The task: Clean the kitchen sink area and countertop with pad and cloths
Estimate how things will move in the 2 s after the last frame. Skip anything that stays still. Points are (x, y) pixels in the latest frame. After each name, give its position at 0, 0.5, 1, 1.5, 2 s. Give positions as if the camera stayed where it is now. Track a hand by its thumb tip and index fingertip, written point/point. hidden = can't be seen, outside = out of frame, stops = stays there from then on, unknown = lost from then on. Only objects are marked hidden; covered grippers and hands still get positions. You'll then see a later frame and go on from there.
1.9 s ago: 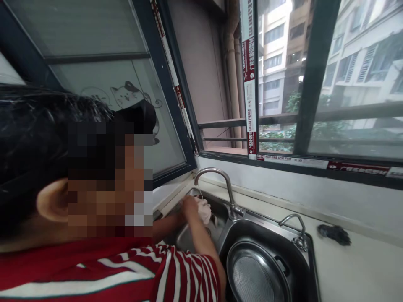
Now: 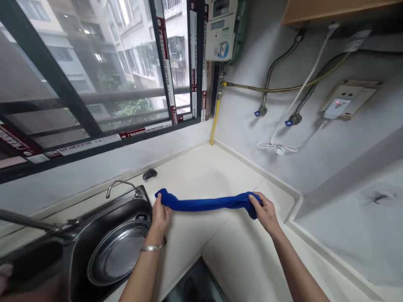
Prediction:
blue cloth: (209, 203) (221, 206) (223, 218) (218, 214) (233, 197)
left hand: (163, 193)/(166, 198) (168, 183)/(173, 184) (178, 217)/(175, 211) (211, 218)/(212, 205) (227, 197)/(228, 187)
right hand: (249, 195)/(246, 197) (268, 199)/(263, 203) (269, 234)/(267, 228) (227, 222)/(231, 207) (241, 202)/(247, 193)

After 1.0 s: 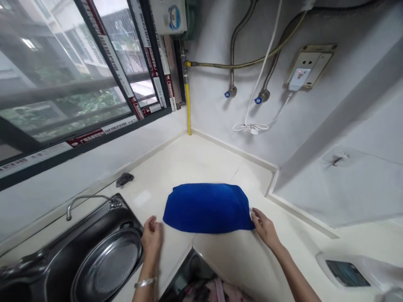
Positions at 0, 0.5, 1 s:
blue cloth: (208, 208) (203, 205) (216, 185)
left hand: (160, 220)/(157, 214) (196, 211)/(196, 198) (210, 186)/(210, 176)
right hand: (251, 213)/(249, 207) (213, 211)/(215, 195) (224, 188)/(229, 178)

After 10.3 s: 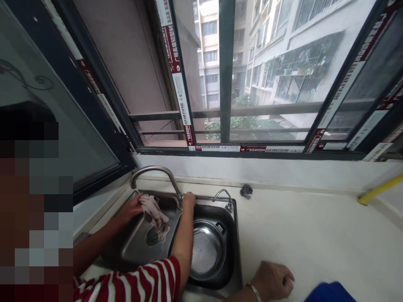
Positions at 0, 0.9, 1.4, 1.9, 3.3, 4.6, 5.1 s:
blue cloth: (334, 294) (334, 294) outside outside outside hidden outside
left hand: (289, 285)/(294, 282) (292, 278)/(289, 274) outside outside outside unknown

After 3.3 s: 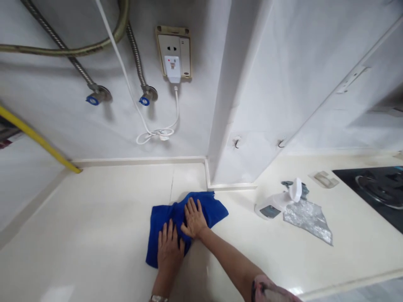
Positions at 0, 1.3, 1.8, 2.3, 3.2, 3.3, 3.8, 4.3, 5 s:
blue cloth: (181, 223) (260, 247) (213, 235) (191, 216) (183, 178) (183, 176) (183, 177) (189, 212) (203, 237)
left hand: (178, 237)/(175, 223) (249, 256)/(260, 244) unknown
right hand: (181, 223)/(184, 205) (263, 255)/(268, 241) (206, 250)/(208, 227) (191, 220)/(192, 204) (188, 172)/(195, 165) (188, 170)/(193, 164) (189, 172)/(194, 166) (197, 213)/(196, 199) (243, 258)/(237, 242)

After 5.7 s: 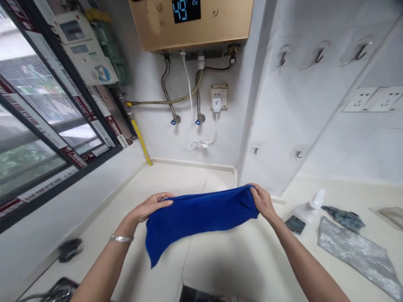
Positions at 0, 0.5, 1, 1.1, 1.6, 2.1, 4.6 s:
blue cloth: (201, 215) (194, 236) (197, 238) (193, 237) (194, 238) (192, 240) (177, 207)
silver scouring cloth: (359, 254) (359, 254) (359, 254) (359, 254) (359, 254) hidden (263, 250)
left hand: (174, 201)/(175, 200) (163, 212)/(163, 215) (179, 231)/(183, 229) (195, 243)/(199, 240) (220, 257)/(226, 249) (225, 250)/(228, 244) (219, 237)/(217, 234)
right hand: (251, 187)/(245, 187) (239, 209)/(239, 212) (234, 228)/(235, 230) (234, 225)/(236, 229) (240, 225)/(242, 231) (223, 219)/(227, 225) (270, 232)/(257, 234)

